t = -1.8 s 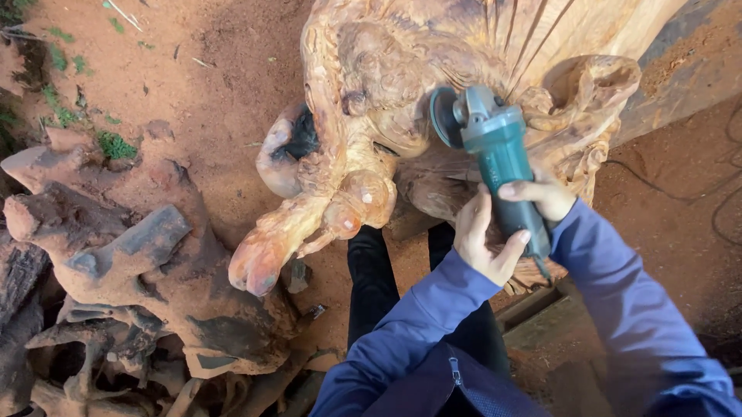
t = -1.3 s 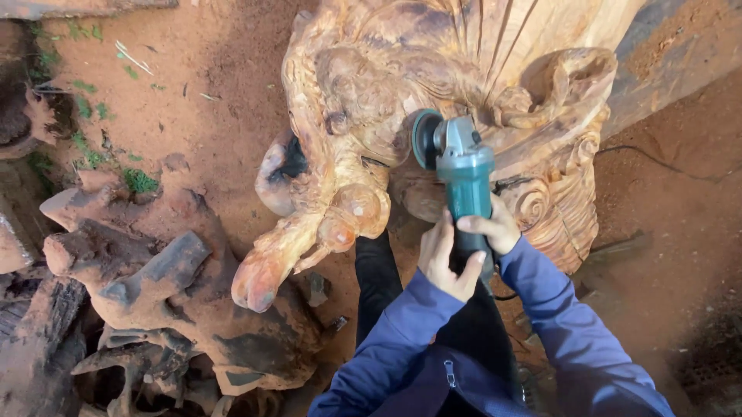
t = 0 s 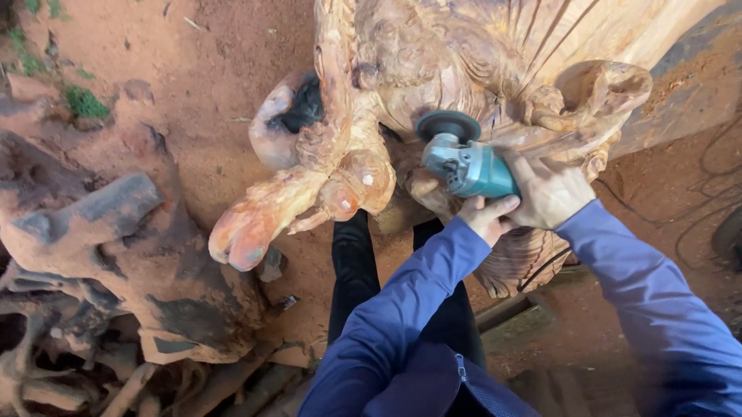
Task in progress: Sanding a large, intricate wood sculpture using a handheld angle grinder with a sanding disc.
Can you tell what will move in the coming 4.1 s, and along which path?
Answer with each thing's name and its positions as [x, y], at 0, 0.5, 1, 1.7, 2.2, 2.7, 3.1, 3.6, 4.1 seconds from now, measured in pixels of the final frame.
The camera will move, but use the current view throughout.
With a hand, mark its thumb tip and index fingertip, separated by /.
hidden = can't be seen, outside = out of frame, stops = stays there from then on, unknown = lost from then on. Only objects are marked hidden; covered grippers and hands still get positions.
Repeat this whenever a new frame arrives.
teal angle grinder with sanding disc: [473, 168] [469, 175] [517, 165] [482, 165] [498, 155] [498, 153] [503, 151] [515, 138] [529, 223]
left hand: [528, 194]/[516, 171] [517, 201]/[510, 167] [560, 203]/[555, 167] [543, 192]/[525, 164] [543, 188]/[534, 166] [544, 186]/[539, 170] [549, 181]/[537, 166] [548, 178]/[543, 169] [496, 277]/[513, 244]
right hand: [500, 202]/[505, 154] [504, 199]/[498, 157] [534, 203]/[545, 154] [520, 193]/[514, 147] [537, 185]/[533, 134] [536, 185]/[532, 134] [534, 182]/[532, 133] [531, 187]/[545, 134] [503, 271]/[531, 234]

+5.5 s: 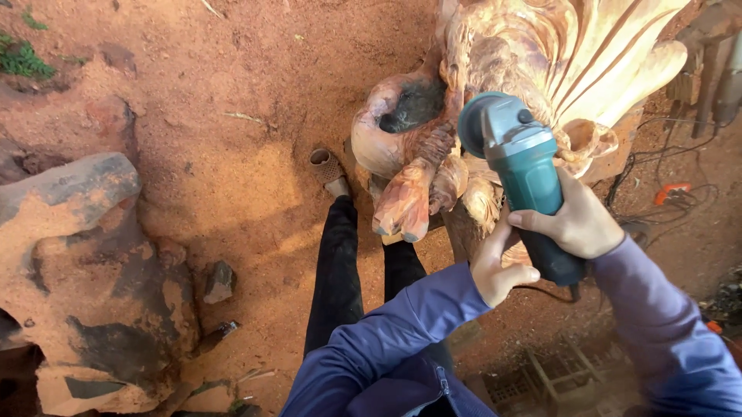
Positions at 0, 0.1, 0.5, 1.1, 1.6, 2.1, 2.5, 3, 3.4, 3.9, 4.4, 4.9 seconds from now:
teal angle grinder with sanding disc: [524, 176] [516, 173] [481, 167] [520, 147] [514, 183] [534, 240] [490, 244] [495, 244] [468, 252] [438, 253] [423, 249] [453, 247]
left hand: [539, 267]/[530, 199] [533, 270]/[535, 209] [509, 267]/[514, 199] [529, 256]/[532, 177] [522, 282]/[493, 204] [512, 304]/[505, 246] [504, 303]/[487, 263] [495, 286]/[484, 257] [483, 284]/[469, 272] [449, 278]/[446, 278] [431, 272]/[439, 263] [466, 278]/[457, 257]
right hand: [506, 215]/[528, 180] [502, 217]/[530, 175] [475, 211]/[513, 175] [505, 184]/[518, 165] [507, 219]/[510, 196] [501, 275]/[518, 245] [474, 281]/[489, 243] [472, 274]/[497, 238] [457, 287]/[480, 249] [438, 287]/[459, 252] [425, 285]/[444, 248] [446, 272]/[471, 245]

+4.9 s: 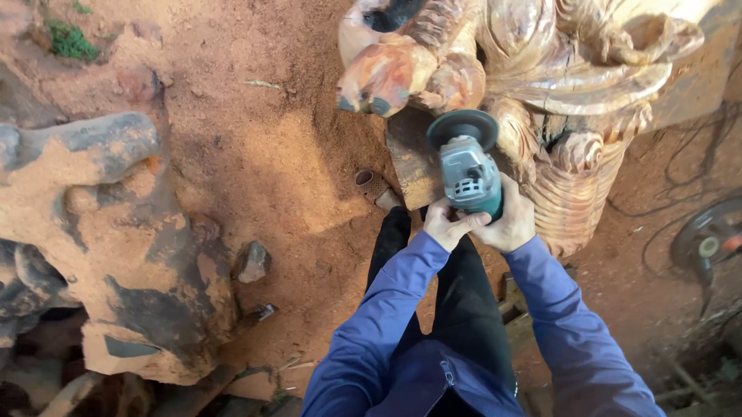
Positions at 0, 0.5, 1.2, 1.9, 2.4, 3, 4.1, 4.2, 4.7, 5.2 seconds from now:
teal angle grinder with sanding disc: [472, 181] [430, 225] [368, 195] [324, 175] [298, 176] [296, 170] [449, 204] [446, 198] [476, 200] [500, 208]
left hand: [490, 216]/[479, 196] [460, 256]/[449, 237] [385, 229]/[375, 243] [330, 209]/[314, 230] [305, 211]/[294, 229] [324, 216]/[321, 205] [475, 271]/[437, 227] [482, 262]/[434, 219] [484, 256]/[448, 209] [519, 271]/[480, 213]
right hand: [466, 213]/[495, 175] [438, 261]/[460, 211] [369, 280]/[401, 211] [290, 253]/[351, 203] [266, 259]/[323, 202] [304, 243]/[334, 194] [425, 263]/[461, 207] [429, 256]/[457, 198] [472, 251]/[474, 196] [489, 254]/[486, 198]

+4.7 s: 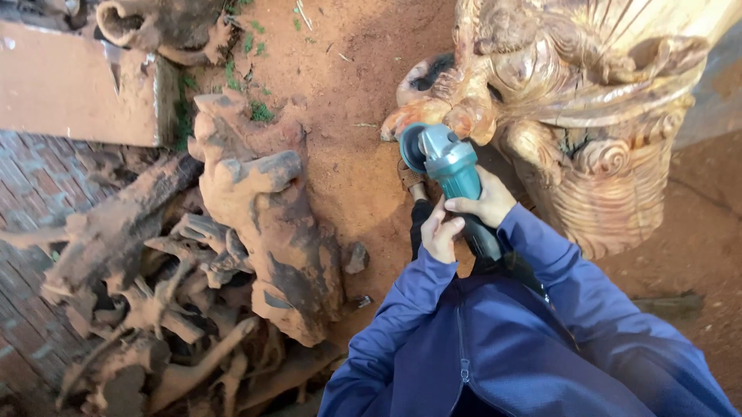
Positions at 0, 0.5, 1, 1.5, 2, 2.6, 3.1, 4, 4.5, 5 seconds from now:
teal angle grinder with sanding disc: [457, 180] [467, 182] [481, 194] [449, 204] [445, 203] [457, 179] [457, 174] [419, 184] [447, 181] [471, 175]
left hand: [465, 213]/[449, 188] [480, 220]/[461, 187] [496, 236]/[472, 204] [457, 244]/[434, 216] [444, 236]/[436, 218] [458, 203]/[447, 190] [463, 204]/[459, 194] [442, 205]/[435, 198] [465, 201]/[458, 201] [487, 202]/[482, 184]
right hand: [443, 203]/[457, 177] [451, 205]/[464, 179] [468, 215]/[475, 192] [437, 233]/[449, 207] [431, 233]/[448, 209] [438, 203]/[463, 183] [450, 201]/[474, 177] [432, 207]/[436, 175] [452, 205]/[464, 175] [479, 207]/[494, 173]

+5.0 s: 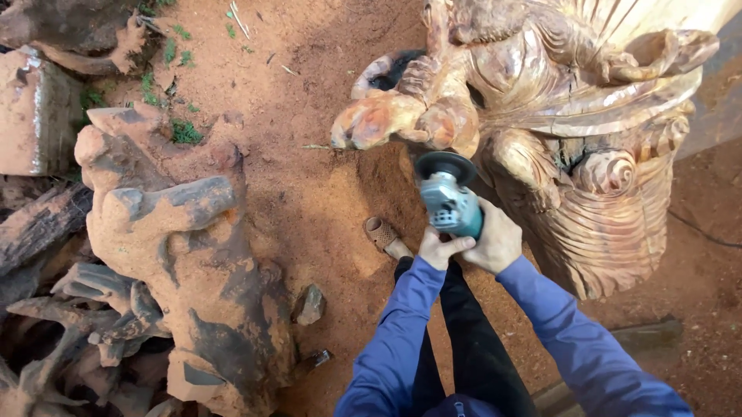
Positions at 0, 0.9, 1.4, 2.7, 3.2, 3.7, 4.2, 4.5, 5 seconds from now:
teal angle grinder with sanding disc: [450, 203] [492, 184] [490, 178] [505, 160] [543, 180] [506, 117] [504, 158] [480, 194] [505, 203]
left hand: [473, 238]/[464, 213] [503, 226]/[490, 204] [498, 226]/[479, 200] [522, 198]/[513, 171] [490, 326]/[488, 319] [543, 187]/[498, 162] [495, 191]/[491, 183] [483, 220]/[473, 211] [512, 245]/[501, 228]
right hand: [464, 243]/[478, 199] [484, 223]/[505, 185] [470, 221]/[514, 188] [491, 206]/[506, 178] [526, 218]/[542, 184] [483, 152]/[520, 120] [482, 200]/[518, 164] [462, 227]/[495, 203] [498, 243]/[517, 218]

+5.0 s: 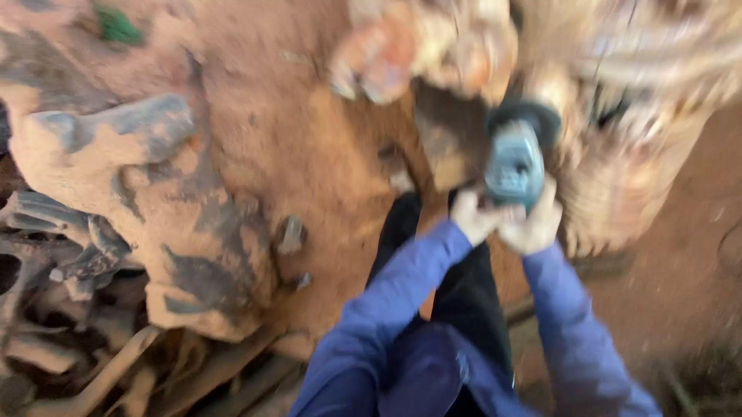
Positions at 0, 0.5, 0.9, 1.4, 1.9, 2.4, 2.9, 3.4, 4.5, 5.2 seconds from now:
teal angle grinder with sanding disc: [515, 168] [490, 164] [534, 133] [548, 106] [568, 84] [589, 63] [591, 105] [563, 131] [479, 173] [480, 193]
left hand: [518, 216]/[505, 194] [515, 206]/[498, 184] [552, 172]/[525, 153] [584, 137]/[548, 121] [595, 142]/[549, 94] [610, 138]/[561, 71] [602, 193]/[550, 117] [576, 198]/[528, 142] [461, 223]/[462, 194] [478, 227]/[459, 227]
right hand: [501, 212]/[525, 185] [496, 205]/[518, 171] [510, 176]/[547, 138] [532, 157]/[554, 116] [538, 139]/[571, 91] [537, 94]/[569, 71] [568, 106]/[563, 106] [535, 160]/[545, 133] [450, 206]/[487, 184] [462, 225]/[485, 208]

